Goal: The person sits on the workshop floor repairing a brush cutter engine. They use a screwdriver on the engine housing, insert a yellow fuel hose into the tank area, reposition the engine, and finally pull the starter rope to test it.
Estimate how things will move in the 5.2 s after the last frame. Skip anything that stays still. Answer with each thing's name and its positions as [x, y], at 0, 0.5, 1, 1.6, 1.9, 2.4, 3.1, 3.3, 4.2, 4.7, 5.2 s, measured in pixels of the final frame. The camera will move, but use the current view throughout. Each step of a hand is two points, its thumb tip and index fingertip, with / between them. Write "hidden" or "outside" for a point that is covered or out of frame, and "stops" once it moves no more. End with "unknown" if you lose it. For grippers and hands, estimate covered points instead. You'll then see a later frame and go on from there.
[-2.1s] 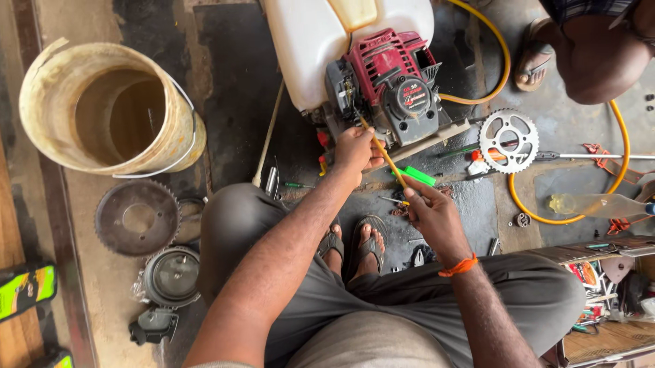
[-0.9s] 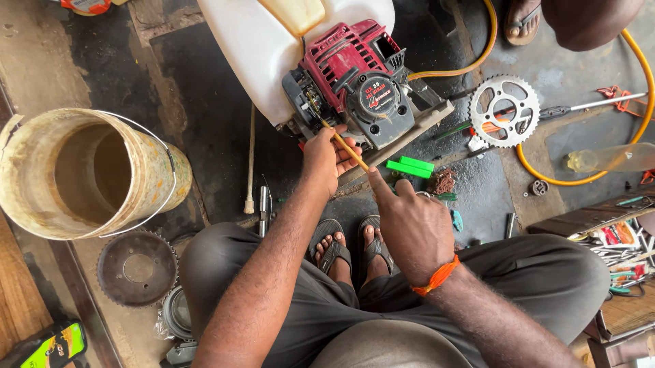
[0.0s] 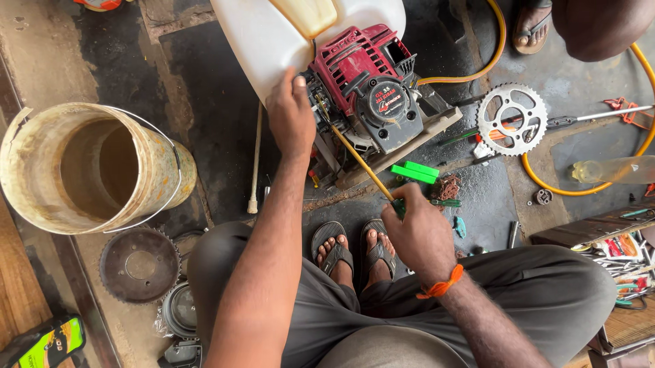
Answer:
long yellow screwdriver with green handle: [372, 176] [362, 167] [377, 177] [368, 172] [361, 169] [351, 157] [381, 175] [384, 176] [371, 168] [371, 160] [376, 161]
left hand: [301, 82]/[286, 71] [299, 87]/[297, 72] [329, 119]/[327, 127] [344, 128]/[355, 130] [310, 96]/[299, 91] [298, 76]/[298, 71] [336, 122]/[328, 125] [359, 134]/[367, 136] [304, 77]/[291, 70] [300, 76]/[296, 68] [302, 75]/[296, 67]
right hand: [386, 206]/[396, 191] [385, 200]/[382, 183] [389, 205]/[394, 189] [378, 206]/[386, 188] [378, 206]/[386, 187] [376, 206]/[377, 183] [402, 209]/[399, 190] [398, 206]/[400, 186] [391, 202]/[399, 186] [405, 189]/[395, 191] [397, 202]/[405, 187]

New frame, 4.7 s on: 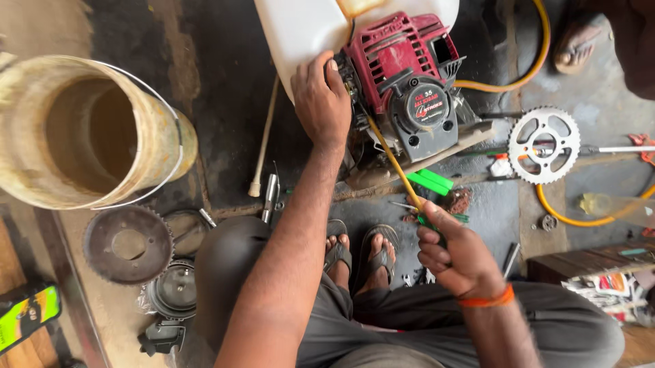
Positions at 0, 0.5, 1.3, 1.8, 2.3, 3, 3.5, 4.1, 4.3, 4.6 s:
long yellow screwdriver with green handle: [399, 172] [403, 173] [428, 223] [421, 239] stops
left hand: [332, 63]/[328, 52] [334, 62]/[328, 51] [329, 58]/[316, 47] [332, 74]/[317, 70] [350, 62]/[335, 57] [338, 83]/[323, 60] [347, 87]/[320, 59] stops
right hand: [428, 206]/[414, 204] [416, 218]/[427, 202] [452, 239]/[452, 230] [421, 192]/[426, 183] [354, 104]/[363, 97] [362, 103]/[364, 109] [357, 100]/[363, 111] [357, 98]/[364, 108] [352, 96]/[364, 104] [359, 99]/[364, 103]

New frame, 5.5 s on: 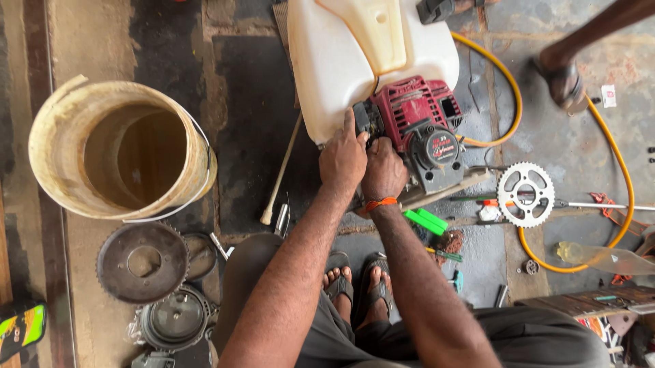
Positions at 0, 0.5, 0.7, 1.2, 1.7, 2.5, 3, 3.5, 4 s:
white tank sprayer with red engine: [383, 80] [379, 73] [381, 76] [390, 78] [428, 131] [471, 186] [492, 161] [448, 111] [404, 108]
left hand: [366, 135]/[346, 108] [365, 131]/[345, 102] [365, 126]/[345, 99] [372, 130]/[352, 106] [344, 104]/[320, 114] [374, 143]/[385, 156] [365, 127]/[376, 156] [352, 91]/[346, 95] [335, 173]/[350, 182]
right hand: [374, 142]/[379, 150] [396, 144]/[407, 132] [411, 142]/[437, 118] [421, 164]/[444, 143] [437, 250]/[471, 231] [652, 220]/[597, 196] outside/[600, 110] [618, 95]/[590, 55] [552, 274]/[531, 245]

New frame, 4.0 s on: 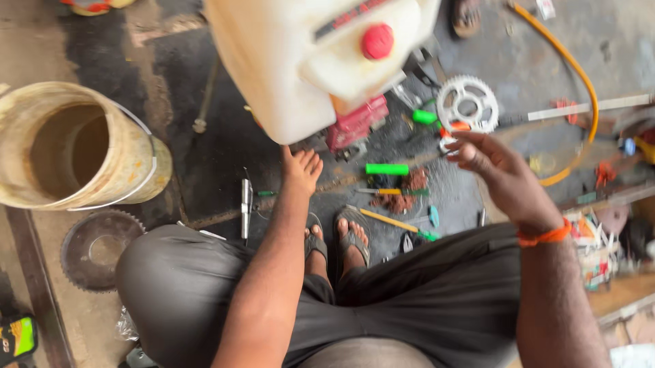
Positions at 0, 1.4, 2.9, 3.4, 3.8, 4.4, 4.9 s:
white tank sprayer with red engine: [327, 56] [310, 71] [336, 43] [310, 13] [307, 5] [322, 37] [316, 45]
left hand: [281, 136]/[304, 146] [285, 135]/[311, 146] [297, 130]/[318, 145] [297, 128]/[322, 148] [297, 129]/[318, 148] [297, 133]/[320, 145] [296, 133]/[316, 150]
right hand: [466, 149]/[454, 137] [416, 218]/[424, 210] [459, 225]/[467, 212] [504, 237]/[525, 233] [504, 234]/[525, 230] [502, 234]/[521, 236] [501, 235]/[519, 238]

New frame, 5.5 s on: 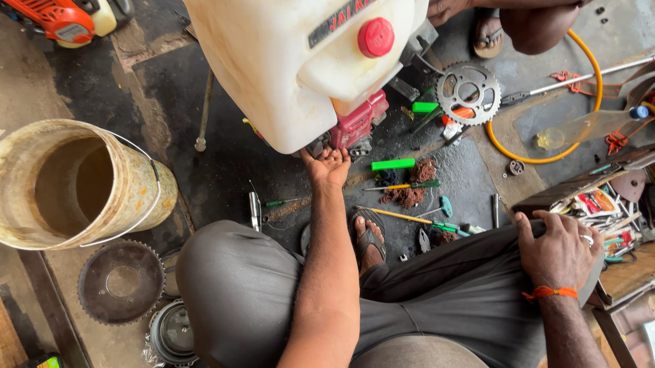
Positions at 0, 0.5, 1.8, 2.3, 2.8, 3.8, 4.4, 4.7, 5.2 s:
white tank sprayer with red engine: [312, 61] [308, 66] [306, 77] [305, 73] [312, 76] [320, 57] [329, 29] [337, 24] [338, 27]
long yellow screwdriver with green handle: [409, 218] [409, 218] [409, 218] [409, 218] [409, 218] [420, 179] [425, 181] stops
small yellow screwdriver with green handle: [403, 186] [403, 186] [403, 186] [403, 186] [403, 186] [457, 188] [447, 180] stops
starter rope with pull handle: hidden hidden hidden hidden hidden hidden [348, 157] [360, 151] [351, 157]
left hand: [297, 142]/[321, 153] [297, 141]/[320, 154] [294, 142]/[318, 153] [294, 140]/[319, 150] [296, 141]/[319, 154] [301, 149]/[318, 157] [322, 123]/[312, 133] [324, 123]/[311, 134] [327, 129]/[313, 136]
right hand: [518, 217]/[536, 220] [520, 219]/[539, 222] [522, 222]/[538, 225] [520, 219]/[537, 223] [509, 218]/[526, 217] [424, 186]/[429, 175] [339, 160]/[340, 139] [348, 146]/[354, 127] [347, 133]/[342, 136]

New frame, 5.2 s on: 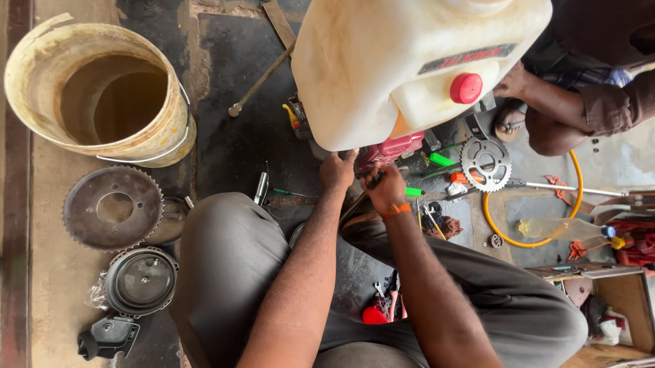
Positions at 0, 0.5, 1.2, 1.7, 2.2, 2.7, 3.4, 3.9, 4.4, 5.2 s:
white tank sprayer with red engine: [404, 66] [375, 88] [373, 87] [385, 77] [368, 102] [363, 92] [338, 92] [347, 93] [358, 100] [362, 93]
starter rope with pull handle: [372, 179] [478, 275] [478, 297] [385, 185] [477, 324] [373, 184] [337, 172] [347, 170] [453, 312] [508, 310]
left hand: [359, 146]/[341, 147] [356, 142]/[341, 143] [353, 142]/[338, 136] [352, 145]/[336, 138] [354, 144]/[340, 138] [347, 149]/[339, 146] [334, 153]/[327, 151] [337, 153]/[328, 149] [348, 145]/[343, 140] [352, 143]/[345, 139]
right hand: [377, 157]/[372, 158] [565, 321]/[559, 333] [546, 284]/[505, 302] [424, 163]/[391, 180] [494, 273]/[480, 290] [378, 186]/[367, 186] [334, 174]/[331, 164] [349, 163]/[347, 165] [533, 342]/[511, 345] [470, 236]/[438, 255]

